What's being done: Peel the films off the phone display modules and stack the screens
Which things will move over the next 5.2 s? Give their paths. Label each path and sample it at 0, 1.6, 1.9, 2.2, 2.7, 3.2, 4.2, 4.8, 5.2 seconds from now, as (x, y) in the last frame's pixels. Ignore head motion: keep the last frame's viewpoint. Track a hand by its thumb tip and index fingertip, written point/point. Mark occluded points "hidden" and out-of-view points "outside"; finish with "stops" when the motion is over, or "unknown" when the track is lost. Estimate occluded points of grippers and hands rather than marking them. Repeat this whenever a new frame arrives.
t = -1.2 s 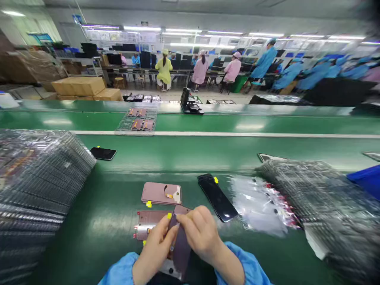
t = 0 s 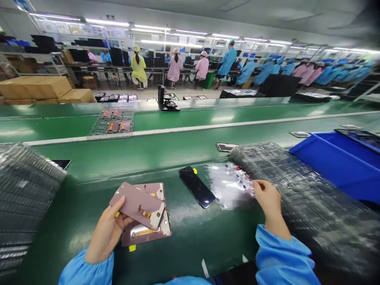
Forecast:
pink-backed phone display module: (138, 206) (147, 196) stops
pink-backed phone display module: hidden hidden hidden outside (158, 241) (162, 244) (153, 238) (139, 209) (147, 206)
clear protective film with red tab: hidden hidden hidden hidden (156, 241) (162, 243) (157, 253) (241, 182) (226, 183)
right hand: (254, 179)/(254, 184) (155, 210)/(151, 195) (158, 213)/(153, 198) (156, 219)/(149, 209) (164, 201)/(161, 206) (163, 207)/(165, 211) (156, 249)/(155, 250) (256, 168)/(253, 171) (221, 170)/(220, 171)

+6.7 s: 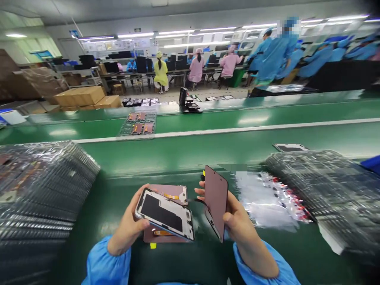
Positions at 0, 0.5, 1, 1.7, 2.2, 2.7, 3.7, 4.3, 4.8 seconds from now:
pink-backed phone display module: (216, 202) (183, 218) (173, 224) (167, 226) (168, 227) (172, 227) (165, 219) (176, 195) (176, 194)
black and silver phone frame: (165, 215) (165, 232) (156, 228) (158, 229) (161, 229) (166, 228) (165, 220) (175, 196) (175, 194)
left hand: (149, 219)/(147, 186) (157, 241)/(158, 196) (170, 248)/(165, 199) (172, 250)/(167, 199) (174, 248)/(167, 199) (174, 253)/(167, 200) unknown
right hand: (227, 218)/(210, 184) (195, 244)/(184, 206) (181, 252)/(176, 215) (179, 253)/(173, 219) (179, 256)/(172, 221) (180, 254)/(171, 220) (191, 220)/(176, 216) (196, 214)/(185, 213) (196, 213)/(184, 210)

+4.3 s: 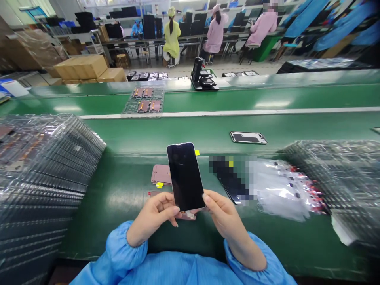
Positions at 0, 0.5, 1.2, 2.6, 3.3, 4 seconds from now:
pink-backed phone display module: (185, 177) (186, 175) (166, 192) (139, 137) (115, 131) (115, 131)
pink-backed phone display module: (181, 214) (181, 214) (181, 214) (168, 205) (185, 213) (186, 223)
black and silver phone frame: (185, 177) (186, 176) (166, 193) (139, 138) (115, 132) (115, 132)
clear protective film with red tab: hidden hidden (159, 209) (167, 205) (185, 212) (188, 222)
left hand: (181, 207)/(181, 205) (181, 203)/(176, 206) (148, 174)/(162, 170) (133, 130)/(130, 127) (185, 196)/(186, 189) (191, 209)/(193, 207)
right hand: (203, 196)/(191, 193) (203, 195)/(190, 191) (194, 209)/(183, 204) (175, 210)/(176, 197) (195, 181)/(189, 177) (191, 189)/(186, 189)

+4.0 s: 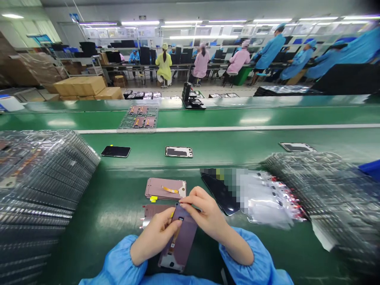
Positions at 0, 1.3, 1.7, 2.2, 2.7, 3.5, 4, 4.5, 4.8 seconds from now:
pink-backed phone display module: (180, 236) (167, 195) (195, 193) (209, 197) (211, 197) (187, 208) (187, 214) (185, 217) (189, 212)
black and silver phone frame: (179, 152) (179, 152) (179, 152) (150, 151) (137, 152) (174, 223) (173, 224) stops
clear protective film with red tab: (181, 234) (268, 189) (275, 187) hidden hidden hidden hidden hidden hidden
left hand: (184, 221)/(187, 220) (159, 175)/(159, 175) (180, 174)/(179, 175) (153, 150)/(150, 144) (134, 152)/(127, 145) (157, 226)/(162, 186) (163, 232)/(165, 188) (170, 233)/(169, 189) (166, 223)/(168, 187)
right hand: (184, 201)/(179, 201) (292, 176)/(291, 178) (230, 175)/(218, 186) (215, 177)/(193, 187) (216, 177)/(192, 184) (191, 235)/(185, 198) (186, 237)/(180, 202) (185, 238)/(179, 203) (190, 233)/(182, 200)

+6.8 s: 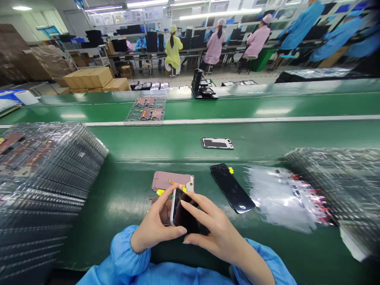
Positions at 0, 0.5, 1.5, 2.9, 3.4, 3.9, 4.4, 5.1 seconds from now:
pink-backed phone display module: (188, 214) (191, 211) (183, 184) hidden (214, 140) stops
pink-backed phone display module: hidden hidden hidden hidden outside (171, 190) (180, 216) (184, 228)
black and silver phone frame: (185, 215) (188, 212) (183, 184) hidden (214, 141) stops
clear protective film with red tab: hidden hidden hidden hidden outside (172, 189) (181, 213) (184, 225)
left hand: (186, 233)/(180, 185) (187, 235)/(180, 185) (182, 212)/(187, 207) unknown
right hand: (185, 240)/(182, 201) (187, 242)/(182, 203) (202, 202)/(192, 206) unknown

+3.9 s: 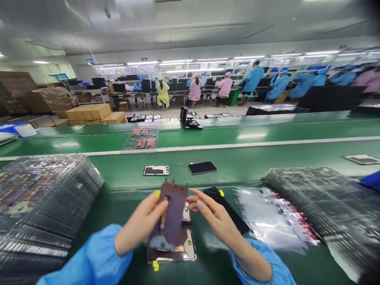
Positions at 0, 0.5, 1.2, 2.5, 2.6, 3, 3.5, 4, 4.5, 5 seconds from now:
pink-backed phone display module: (169, 215) (179, 244) (184, 259) (179, 213) (194, 214) (218, 217) (217, 204) (220, 212) (228, 216) (201, 231)
black and silver phone frame: (156, 170) (156, 170) (156, 170) (156, 170) (156, 170) (156, 170) (117, 167) (128, 155) (187, 182) (185, 233)
clear protective film with red tab: (170, 214) (180, 242) (183, 254) (255, 205) hidden hidden hidden hidden hidden hidden
left hand: (167, 196)/(167, 202) (178, 225)/(180, 224) (185, 236)/(186, 235) (167, 193)/(170, 195) (180, 197)/(185, 203) (150, 167)/(151, 165) (118, 165)/(115, 162) (123, 161)/(114, 150) (152, 191)/(145, 172) (172, 246)/(173, 207)
right hand: (196, 202)/(187, 193) (188, 228)/(179, 225) (186, 249)/(177, 243) (237, 178)/(239, 181) (220, 192)/(216, 202) (225, 197)/(203, 204) (227, 195)/(204, 202) (224, 190)/(201, 198) (234, 195)/(207, 198) (205, 260)/(197, 212)

